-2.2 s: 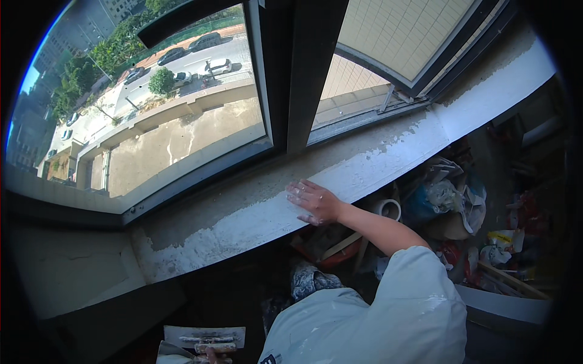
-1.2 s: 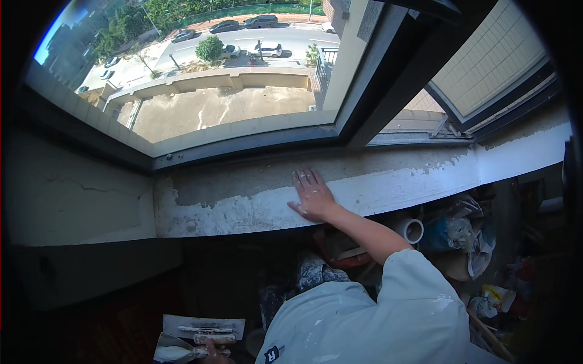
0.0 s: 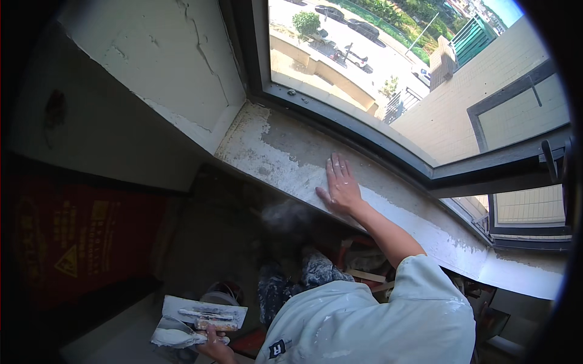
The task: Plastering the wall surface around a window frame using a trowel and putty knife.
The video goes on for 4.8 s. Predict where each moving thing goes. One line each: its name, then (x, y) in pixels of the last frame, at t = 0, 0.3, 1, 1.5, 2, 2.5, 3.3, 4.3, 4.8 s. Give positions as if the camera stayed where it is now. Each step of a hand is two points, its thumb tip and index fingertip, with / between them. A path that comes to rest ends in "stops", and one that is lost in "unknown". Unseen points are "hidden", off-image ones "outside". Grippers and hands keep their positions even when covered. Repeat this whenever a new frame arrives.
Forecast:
rectangular plastering trowel: (205, 314) (198, 311) (196, 315) (193, 309) (205, 260) (316, 220) (381, 150) (412, 175) (396, 219)
wide putty knife: (174, 335) (168, 332) (168, 336) (165, 328) (169, 256) (282, 221) (227, 216) (220, 208) (213, 203)
left hand: (206, 324)/(197, 321) (201, 323)/(192, 320) (199, 327)/(190, 323) (197, 322)/(187, 319) (207, 273)/(199, 266) (276, 257)/(271, 252) (240, 248)/(232, 252) (235, 240)/(228, 244) (227, 238)/(220, 241)
right hand: (316, 188)/(326, 162) (308, 185)/(317, 157) (262, 214)/(256, 183) (251, 187)/(253, 160) (308, 265)/(309, 258) (323, 246)/(323, 232) (387, 171)/(385, 165) (417, 204)/(418, 197) (391, 235)/(396, 228)

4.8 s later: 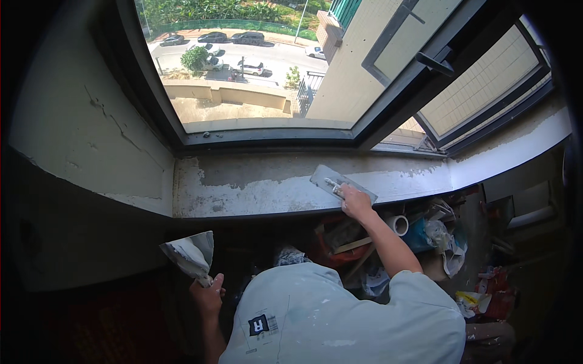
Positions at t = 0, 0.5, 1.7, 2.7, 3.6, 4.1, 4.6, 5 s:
rectangular plastering trowel: (343, 187) (323, 231) (218, 260) (178, 194) (140, 165) (55, 100) (134, 136) (204, 164)
wide putty knife: (192, 257) (197, 268) (176, 250) (184, 302) (188, 286) (183, 274) (180, 250) (191, 217)
left hand: (219, 278)/(215, 284) (216, 293)/(213, 299) (180, 284)/(177, 282) (206, 320)/(199, 320) (209, 306)/(205, 306) (204, 294)/(201, 295) (202, 269)/(202, 274) (214, 265)/(206, 278)
right hand: (346, 200)/(346, 193) (332, 240)/(331, 233) (215, 258)/(203, 258) (183, 192)/(181, 188) (147, 161)/(147, 157) (70, 69)/(75, 69) unknown

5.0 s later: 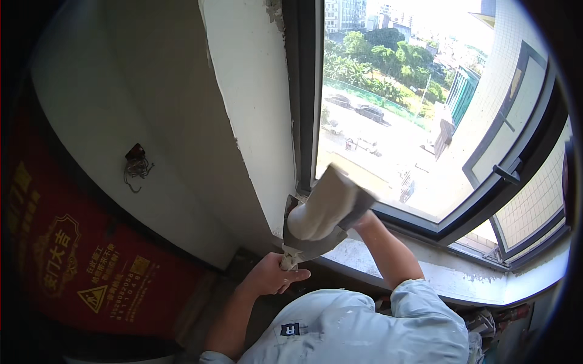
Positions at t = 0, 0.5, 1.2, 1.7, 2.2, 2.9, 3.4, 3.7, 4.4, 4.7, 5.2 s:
rectangular plastering trowel: (337, 202) (316, 257) (326, 220) (319, 239) (312, 239) (282, 226) (278, 218) (257, 180) (279, 285) (285, 273) (278, 278)
wide putty knife: (308, 233) (310, 245) (268, 286) (271, 247) (232, 262) (213, 300) (217, 294) (228, 291) (258, 281) (266, 274) (224, 259)
left hand: (304, 274)/(291, 280) (284, 258)/(283, 258) (272, 308)/(264, 312) (283, 280)/(277, 285) (241, 284)/(239, 285) (240, 317)/(235, 320) (243, 313)/(238, 316) (251, 312)/(246, 315) (256, 320)/(248, 323) (251, 302)/(245, 300) (209, 280)/(206, 281)
right hand: (352, 201)/(342, 186) (316, 242)/(300, 241) (332, 218)/(321, 209) (326, 242)/(318, 238) (317, 239)/(303, 234) (286, 229)/(285, 223) (284, 219)/(283, 213) (268, 175)/(266, 169) (285, 274)/(276, 266) (287, 272)/(278, 268) (291, 263)/(278, 253)

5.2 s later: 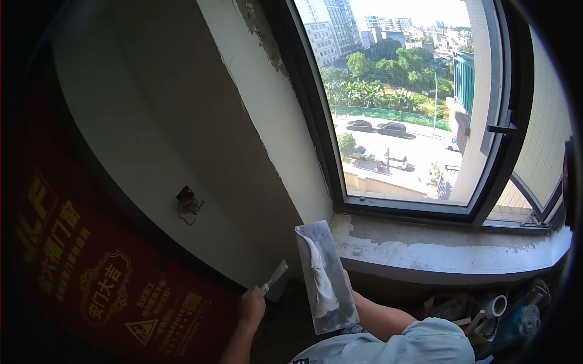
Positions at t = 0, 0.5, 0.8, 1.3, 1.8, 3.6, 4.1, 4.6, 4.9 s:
rectangular plastering trowel: (326, 277) (334, 282) (324, 270) (299, 20) outside (361, 230) outside outside outside
wide putty knife: (276, 275) (294, 266) (308, 247) (280, 275) hidden (298, 240) (273, 257) (262, 260) (256, 262)
left hand: (263, 295)/(261, 296) (299, 299)/(289, 305) (298, 276)/(293, 276) (288, 297)/(285, 302) (281, 290)/(281, 295) (310, 270)/(301, 274) (304, 269)/(295, 280) (298, 266)/(291, 277) (298, 270)/(292, 283)
right hand: (336, 262)/(323, 255) (345, 281)/(340, 280) (332, 267)/(319, 268) (320, 23)/(309, 12) outside (356, 222)/(350, 220) outside outside outside

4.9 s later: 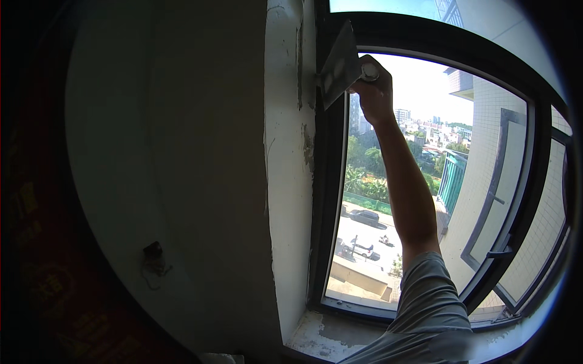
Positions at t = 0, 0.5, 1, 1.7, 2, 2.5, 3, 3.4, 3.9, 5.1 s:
rectangular plastering trowel: (340, 67) (342, 69) (392, 42) (370, 86) (385, 109) (263, 315) (235, 360) outside outside outside
wide putty knife: (223, 359) (223, 363) outside (219, 363) outside (230, 347) outside outside hidden hidden
right hand: (349, 85)/(354, 74) (350, 83)/(355, 73) (387, 60)/(394, 51) (357, 81)/(361, 80) (376, 110)/(375, 107) (279, 335)/(279, 328) outside/(250, 359) outside outside outside

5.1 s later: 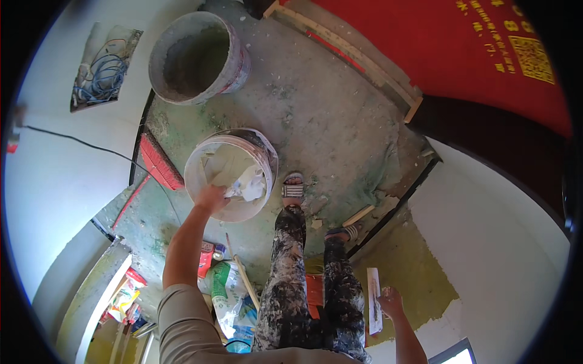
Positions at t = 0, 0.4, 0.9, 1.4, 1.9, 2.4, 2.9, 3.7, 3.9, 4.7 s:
rectangular plastering trowel: (374, 300) (399, 284) outside hidden hidden hidden hidden hidden outside hidden
wide putty knife: (244, 186) (217, 211) outside hidden hidden hidden hidden outside outside (471, 352)
left hand: (226, 202)/(221, 196) (217, 251)/(210, 246) outside (413, 215)/(403, 197) (485, 223)/(482, 213) (488, 224)/(483, 217) (472, 208)/(464, 201) outside outside (457, 361)/(461, 355)
right hand: (381, 300)/(384, 293) (402, 295)/(402, 285) outside unknown

